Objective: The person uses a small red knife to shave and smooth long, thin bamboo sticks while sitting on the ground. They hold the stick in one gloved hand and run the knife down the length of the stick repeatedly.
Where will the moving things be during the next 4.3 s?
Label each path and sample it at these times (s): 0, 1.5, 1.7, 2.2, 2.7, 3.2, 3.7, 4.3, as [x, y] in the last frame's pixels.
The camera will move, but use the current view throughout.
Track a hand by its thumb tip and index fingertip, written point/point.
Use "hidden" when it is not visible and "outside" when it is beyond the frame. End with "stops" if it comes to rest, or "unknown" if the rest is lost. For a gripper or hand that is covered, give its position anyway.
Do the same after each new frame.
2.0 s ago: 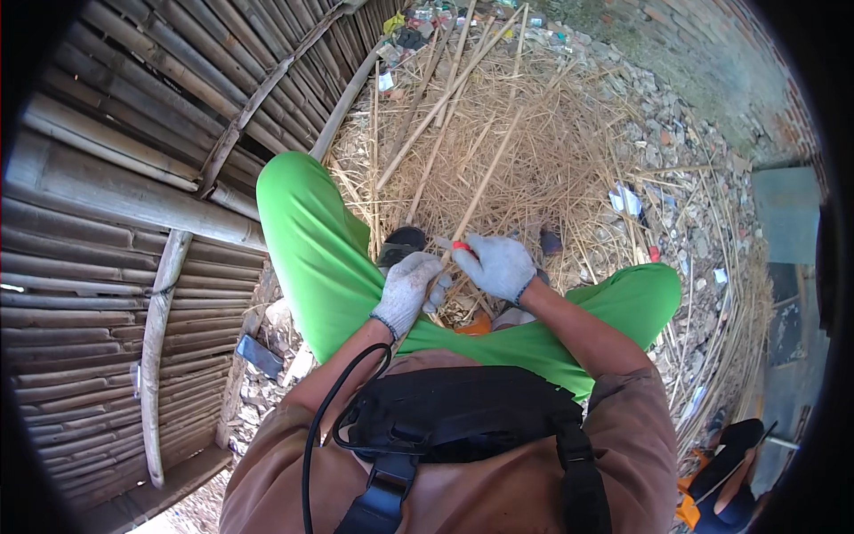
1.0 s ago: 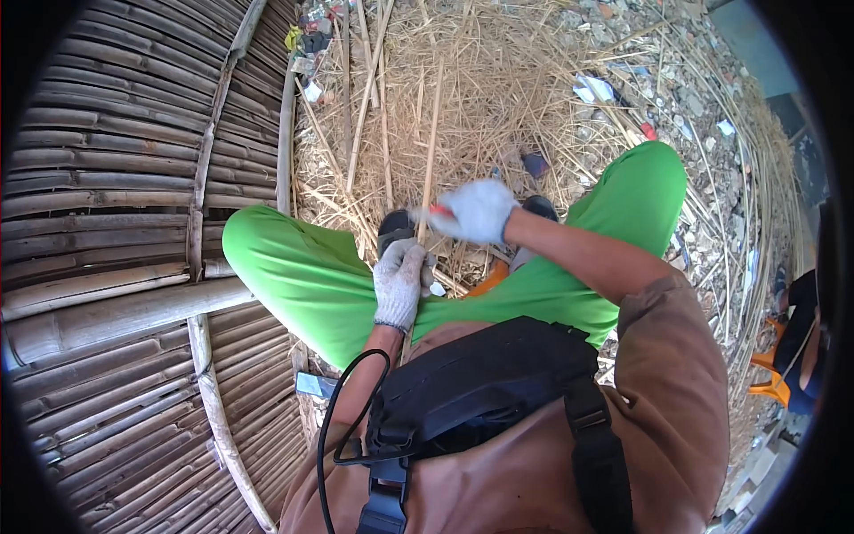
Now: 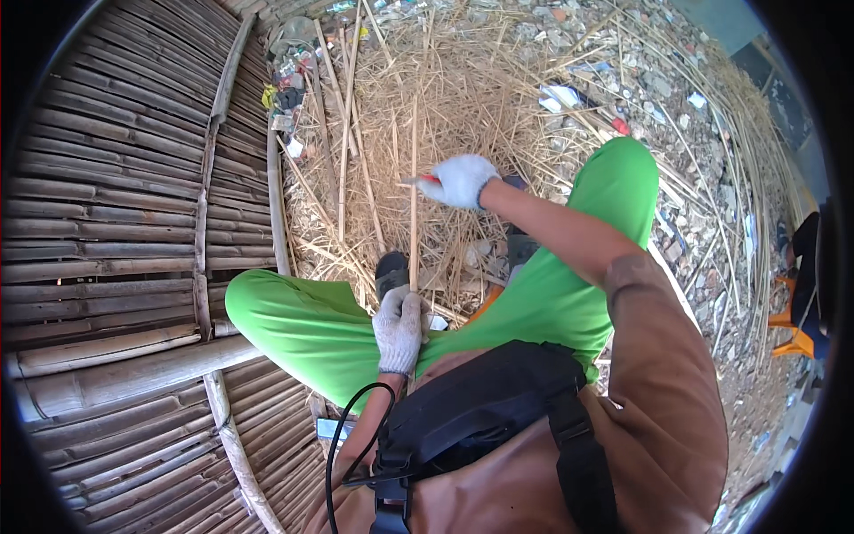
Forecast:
thin bamboo stick: [414, 234] [407, 220] [412, 225] [421, 203] [426, 238] [403, 275] [411, 276] [404, 272]
small red knife: [428, 179] [424, 155] [432, 171] [436, 182] [443, 118] [419, 209] [424, 182] [412, 214]
left hand: [413, 296]/[420, 299] [410, 311]/[415, 311] [412, 321]/[416, 317] [409, 336]/[403, 326] [421, 326]/[419, 323] [402, 245]/[411, 250] [409, 258]/[414, 256] [402, 252]/[410, 257]
right hand: [412, 210]/[445, 216] [411, 191]/[442, 197] [416, 173]/[443, 179] [425, 181]/[452, 186] [417, 131]/[427, 139] [410, 226]/[433, 217] [409, 206]/[445, 211] [402, 227]/[435, 227]

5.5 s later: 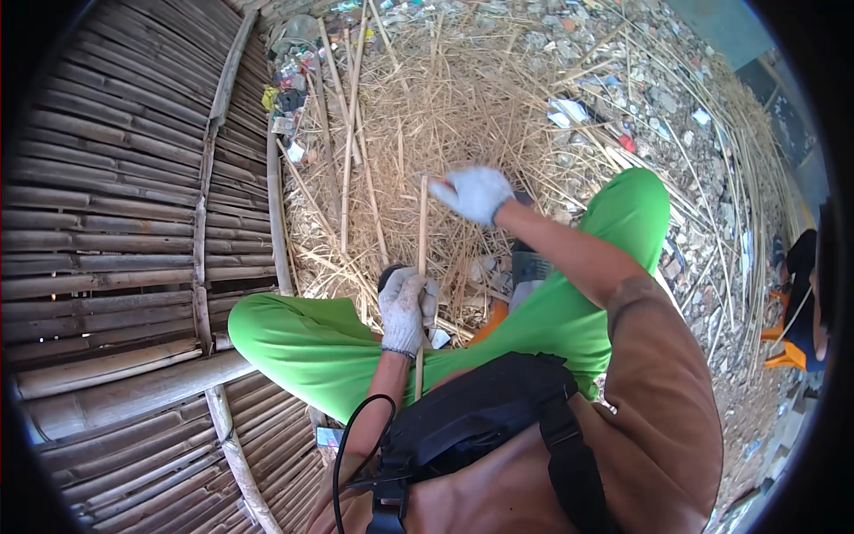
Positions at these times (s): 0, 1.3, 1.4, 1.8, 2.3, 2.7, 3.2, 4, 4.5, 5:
small red knife: [442, 183] [437, 191] [430, 226] [428, 230] [432, 232] [439, 191] [438, 194] [457, 191] [446, 212] [440, 235]
right hand: [431, 197]/[455, 201] [422, 215]/[455, 218] [420, 230]/[452, 229] [411, 231]/[447, 232] [419, 233]/[452, 233] [423, 204]/[455, 208] [424, 205]/[459, 211] [445, 204]/[463, 208] [434, 217]/[459, 222] [428, 241]/[452, 239]

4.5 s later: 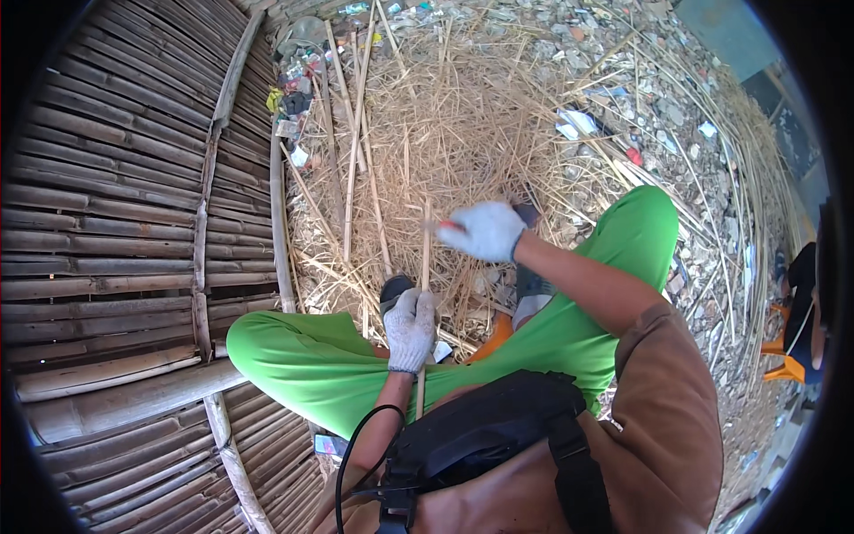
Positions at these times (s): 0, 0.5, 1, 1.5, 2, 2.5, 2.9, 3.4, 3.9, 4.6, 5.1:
small red knife: [451, 226] [444, 249] [445, 249] [440, 257] [437, 259] [455, 193] [438, 214] [459, 185] [442, 236] [448, 217] [450, 210]
right hand: [439, 231]/[464, 236] [432, 255]/[456, 253] [431, 254]/[461, 252] [428, 261]/[457, 256] [427, 265]/[459, 260] [439, 204]/[463, 214] [425, 229]/[451, 225] [446, 188]/[473, 201] [427, 242]/[465, 245] [433, 228]/[465, 235] [444, 217]/[467, 220]

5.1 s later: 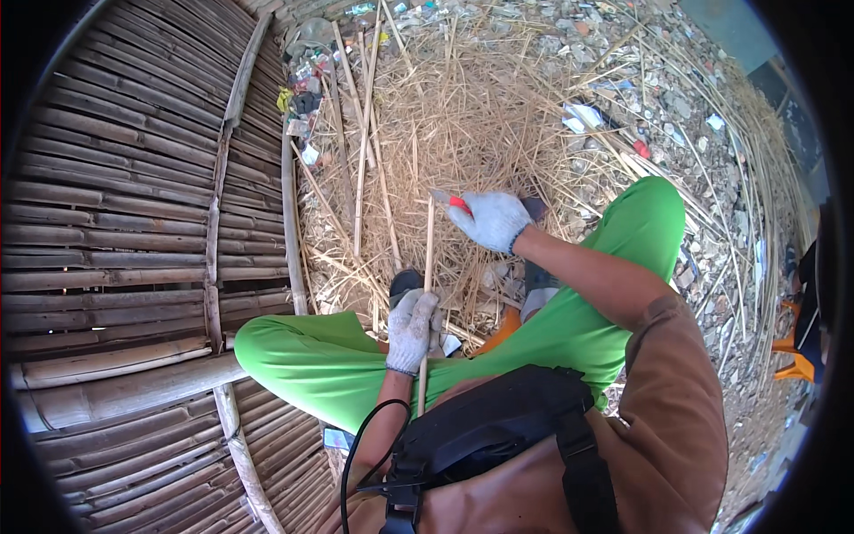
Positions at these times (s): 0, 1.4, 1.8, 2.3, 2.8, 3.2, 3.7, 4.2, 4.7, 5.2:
thin bamboo stick: [427, 304] [428, 304] [429, 305] [424, 306] [425, 304] [421, 306] [424, 306] [427, 304] [441, 277] [470, 223]
small red knife: [458, 203] [472, 175] [473, 168] [451, 210] [444, 243] [447, 208] [443, 222] [471, 162] [470, 138] [515, 88]
left hand: [430, 294]/[437, 301] [431, 295]/[438, 308] [433, 297]/[438, 312] [423, 295]/[437, 303] [425, 294]/[436, 296] [423, 296]/[437, 302] [420, 297]/[436, 303] [421, 297]/[439, 301] [439, 313]/[452, 316] [437, 345]/[445, 342]
right hand: [451, 209]/[474, 213] [452, 188]/[479, 194] [453, 179]/[486, 190] [439, 221]/[469, 224] [430, 248]/[462, 246] [435, 219]/[467, 224] [433, 233]/[463, 232] [449, 165]/[460, 180] [449, 153]/[457, 163] [498, 96]/[500, 105]

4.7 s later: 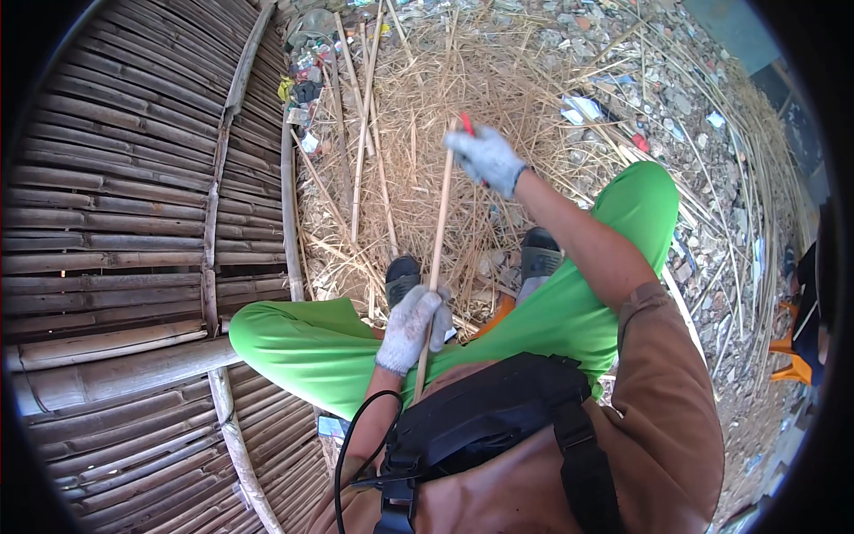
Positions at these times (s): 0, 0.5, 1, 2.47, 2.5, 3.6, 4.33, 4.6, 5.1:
thin bamboo stick: [436, 260] [465, 206] [402, 225] [395, 212] [395, 212] [405, 203] [472, 216] [468, 218] [471, 223]
small red knife: [467, 124] [512, 76] [424, 195] [418, 248] [417, 265] [446, 88] [513, 177] [506, 200] [499, 205]
left hand: [433, 295]/[447, 300] [431, 327]/[439, 325] [404, 305]/[415, 305] [406, 317]/[413, 325] [406, 317]/[413, 325] [409, 329]/[409, 328] [461, 262]/[468, 257] [455, 256]/[465, 257] [467, 244]/[474, 249]
right hand: [445, 138]/[454, 149] [494, 83]/[497, 93] [417, 214]/[445, 212] [414, 243]/[442, 236] [414, 262]/[442, 252] [432, 96]/[466, 109] [516, 184]/[526, 179] [507, 206]/[520, 200] [491, 211]/[514, 215]

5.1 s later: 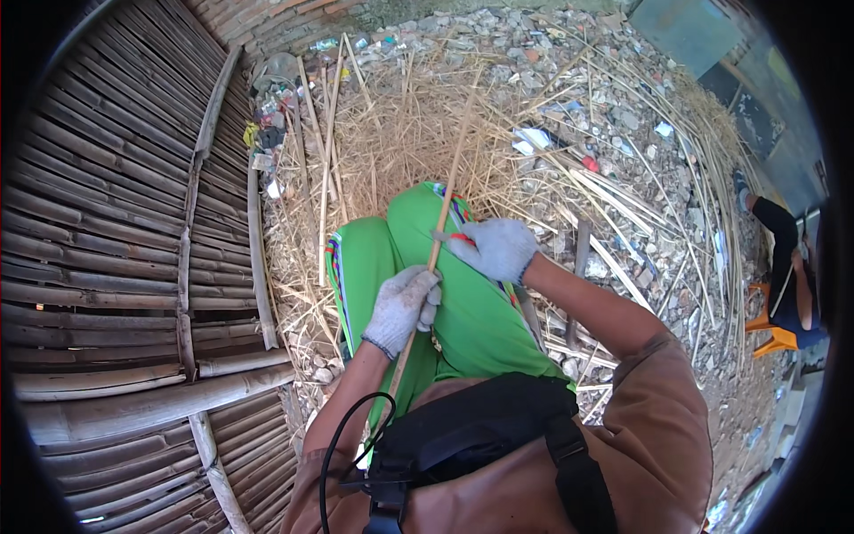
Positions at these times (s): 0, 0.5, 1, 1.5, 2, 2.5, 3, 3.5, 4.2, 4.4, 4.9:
thin bamboo stick: [434, 256] [425, 275] [414, 301] [403, 317] [383, 358] [404, 304] [424, 270] [416, 298] [379, 367] [377, 365] [405, 286]
small red knife: [459, 238] [452, 239] [452, 235] [451, 234] [451, 226] [458, 197] [455, 237] [452, 237] [454, 232] [452, 225] [459, 199]
left hand: [431, 276]/[439, 280] [428, 271]/[435, 277] [407, 325]/[416, 332] [375, 406]/[383, 407] [341, 482]/[350, 481] [375, 420]/[378, 416] [429, 278]/[435, 286] [403, 344]/[410, 353] [338, 486]/[347, 484] [335, 488]/[343, 486] [383, 378]/[394, 383]
right hand: [452, 244]/[474, 246] [444, 245]/[469, 248] [442, 241]/[470, 248] [442, 240]/[470, 247] [440, 232]/[465, 239] [459, 200]/[476, 212] [449, 247]/[472, 250] [445, 245]/[473, 251] [444, 240]/[472, 248] [443, 231]/[471, 236] [461, 203]/[477, 214]

